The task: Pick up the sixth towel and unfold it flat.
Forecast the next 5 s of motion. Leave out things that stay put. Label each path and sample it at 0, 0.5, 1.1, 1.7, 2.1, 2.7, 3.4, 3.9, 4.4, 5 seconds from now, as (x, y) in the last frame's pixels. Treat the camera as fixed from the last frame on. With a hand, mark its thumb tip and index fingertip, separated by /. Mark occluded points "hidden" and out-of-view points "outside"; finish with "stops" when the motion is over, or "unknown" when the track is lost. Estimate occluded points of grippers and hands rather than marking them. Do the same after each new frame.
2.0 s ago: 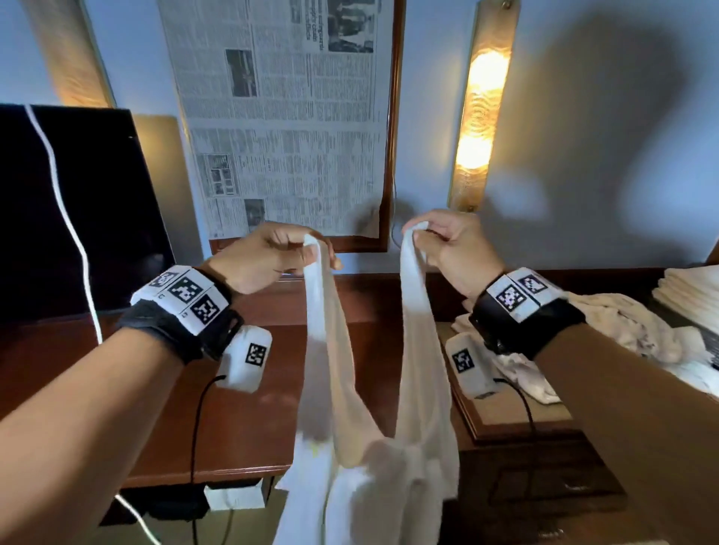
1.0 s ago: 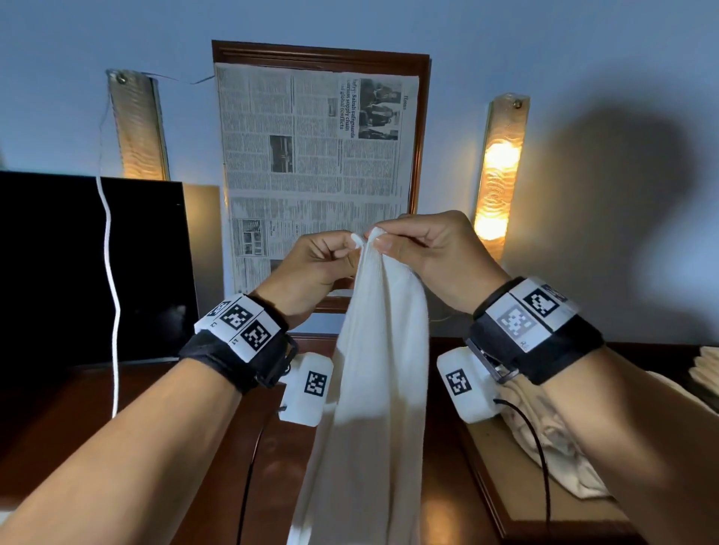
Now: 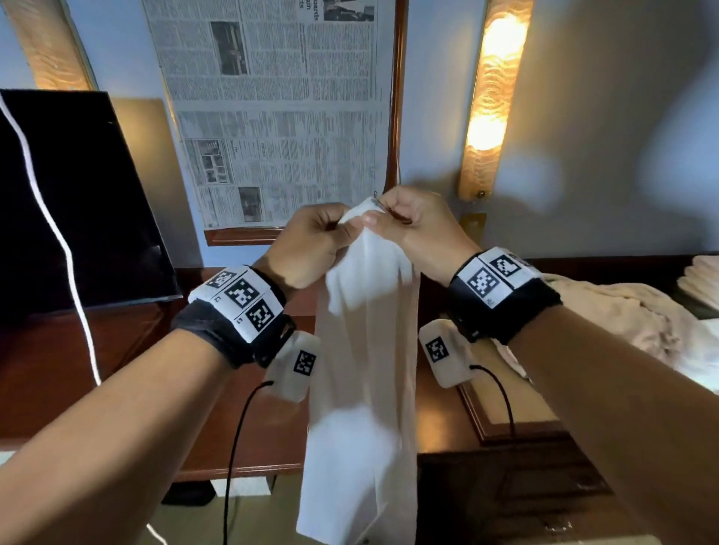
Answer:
white hotel towel with gold lettering: (363, 382) (375, 360) (379, 371) (414, 388) (377, 371) (334, 408) (346, 395) (440, 356) (437, 420) (413, 366)
left hand: (356, 220)/(347, 248) (345, 217)/(347, 233) (311, 207)/(317, 217) (399, 273)/(414, 276) (339, 245)/(347, 251) (326, 262)/(327, 278) (353, 270)/(349, 285) (420, 350)/(410, 360) (415, 315)/(405, 329) (364, 374)/(355, 394)
right hand: (366, 217)/(376, 224) (417, 349)/(421, 349) (511, 390)/(508, 389) (416, 289)/(436, 303) (441, 389)/(448, 404) (436, 425)/(428, 407) (363, 261)/(353, 262) (431, 198)/(420, 200) (433, 350)/(425, 347) (430, 241)/(435, 248)

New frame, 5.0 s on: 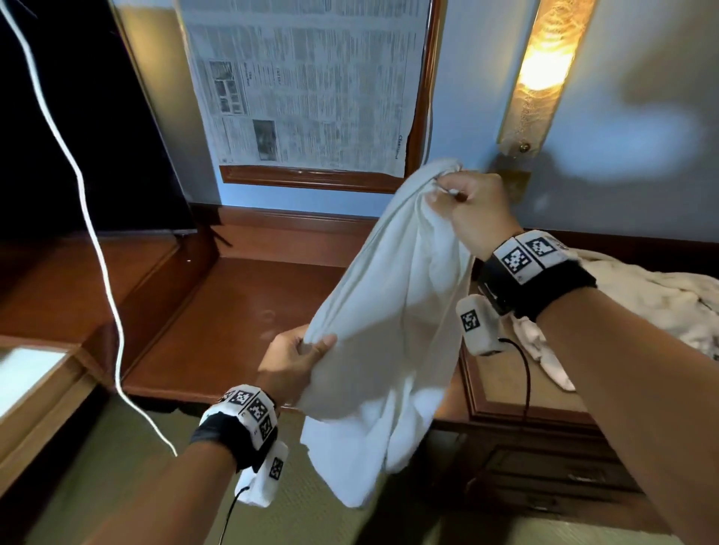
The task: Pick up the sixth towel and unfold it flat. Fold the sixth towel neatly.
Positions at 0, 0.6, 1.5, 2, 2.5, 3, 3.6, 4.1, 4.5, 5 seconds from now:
white hotel towel with gold lettering: (388, 331) (363, 342) (356, 385) (318, 413) (276, 461) (295, 433) (311, 337) (335, 340) (330, 334) (328, 324)
left hand: (337, 332)/(327, 350) (254, 332)/(254, 328) (231, 386)/(241, 380) (201, 349)/(200, 349) (129, 369)/(134, 370) (111, 358)/(122, 356) (166, 267)/(185, 266) (286, 312)/(272, 303) (292, 317)/(282, 302) (284, 342)/(273, 326)
right hand: (429, 193)/(432, 202) (431, 218)/(431, 232) (451, 277)/(454, 265) (436, 337)/(438, 338) (488, 425)/(487, 417) (506, 397)/(505, 387) (475, 296)/(477, 285) (399, 330)/(411, 320) (392, 329)/(404, 314) (383, 354)/(398, 341)

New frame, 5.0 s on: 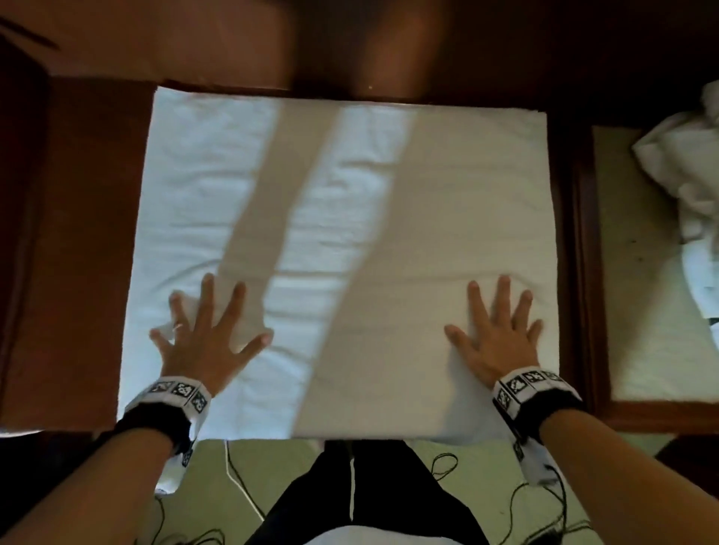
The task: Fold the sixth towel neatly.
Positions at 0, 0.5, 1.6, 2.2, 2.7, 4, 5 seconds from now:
white hotel towel with gold lettering: (343, 270) (343, 263) (338, 276) (347, 291) (343, 314) (346, 272) (346, 281)
left hand: (267, 333)/(235, 284) (279, 324)/(254, 266) (242, 420)/(207, 361) (184, 444)/(206, 414) (147, 385)/(155, 402) (297, 377)/(284, 328) (267, 350)/(258, 299)
right hand: (450, 329)/(473, 288) (444, 307)/(473, 268) (475, 420)/(510, 375) (515, 434)/(503, 415) (542, 385)/(531, 378) (330, 370)/(333, 322) (413, 354)/(419, 300)

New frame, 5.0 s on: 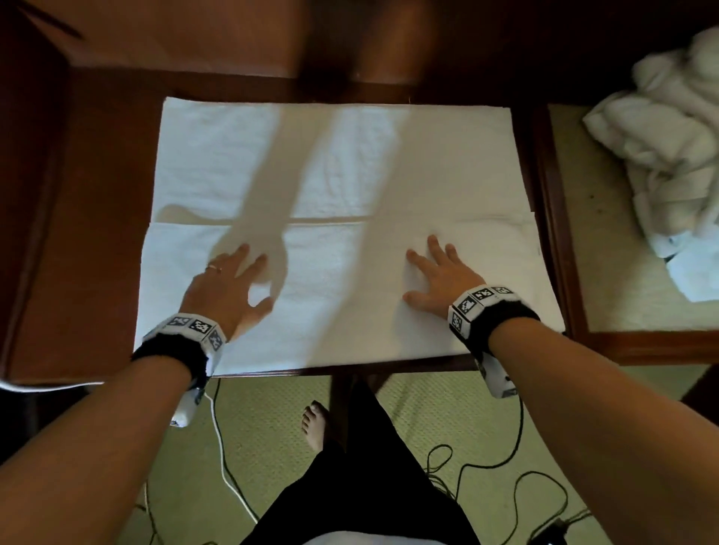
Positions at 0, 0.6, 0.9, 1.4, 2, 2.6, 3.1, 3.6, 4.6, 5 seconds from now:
white hotel towel with gold lettering: (343, 236) (346, 241) (343, 241) (353, 232) (358, 259) (345, 290) (341, 265) (345, 272) (336, 275) (323, 268)
left hand: (272, 296)/(263, 252) (267, 169)/(257, 159) (270, 145)/(259, 110) (266, 125)/(255, 120) (213, 171)/(194, 174) (249, 381)/(263, 323) (238, 354)/(262, 299) (251, 349)/(246, 313) (351, 290)/(326, 249) (342, 280)/(314, 238)
right hand: (407, 296)/(410, 250) (446, 171)/(445, 163) (447, 140)/(445, 112) (455, 124)/(463, 120) (515, 194)/(516, 185) (504, 347)/(482, 305) (512, 331)/(491, 288) (440, 338)/(430, 316) (492, 284)/(505, 257) (512, 259)/(524, 251)

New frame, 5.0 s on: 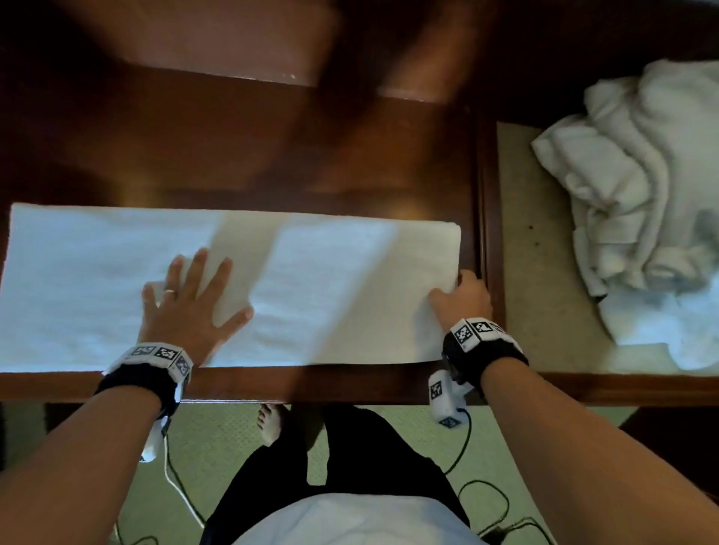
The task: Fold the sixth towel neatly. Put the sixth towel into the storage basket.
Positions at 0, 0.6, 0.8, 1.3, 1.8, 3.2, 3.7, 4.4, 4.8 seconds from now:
white hotel towel with gold lettering: (236, 290) (342, 217) (339, 221) (308, 259) (320, 255) (319, 274) (320, 273) (340, 292) (615, 370)
left hand: (247, 309)/(225, 259) (232, 290)/(222, 264) (240, 289)/(229, 291) (180, 332)/(207, 294) (233, 321)/(236, 302) (261, 285)/(263, 240) (291, 250)/(278, 194) (306, 285)/(296, 253) (600, 361)/(608, 320)
right hand: (438, 291)/(453, 282) (510, 85)/(529, 71) (430, 102)/(442, 80) (276, 378)/(268, 329) (350, 367)/(352, 340) (341, 321)/(362, 292) (363, 280)/(401, 254) (379, 318)/(402, 317) (656, 409)/(684, 405)

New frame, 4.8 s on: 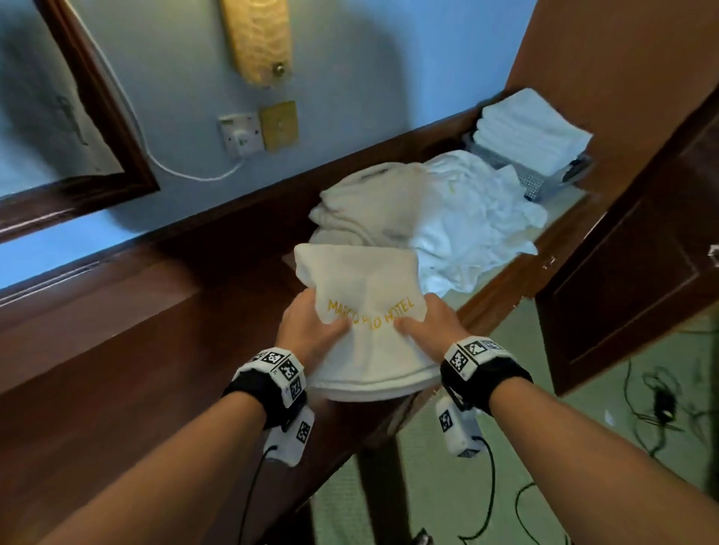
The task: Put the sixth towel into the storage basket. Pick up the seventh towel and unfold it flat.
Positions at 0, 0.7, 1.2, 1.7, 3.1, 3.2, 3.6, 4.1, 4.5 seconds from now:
white hotel towel with gold lettering: (365, 318) (594, 231) (624, 163) (600, 99) (540, 112) stops
left hand: (348, 320)/(334, 302) (576, 220)/(557, 210) (611, 157)/(594, 153) (606, 102)/(594, 96) (535, 114)/(516, 99) (531, 118)/(514, 103) (533, 117)/(516, 102) (510, 115)/(496, 116) (448, 152)/(437, 156)
right hand: (396, 319)/(413, 308) (624, 234)/(638, 231) (649, 163)/(662, 159) (617, 99)/(627, 95) (547, 121)/(541, 114) (545, 123)/(539, 117) (555, 124)/(547, 119) (570, 139)/(567, 135) (499, 165)/(510, 166)

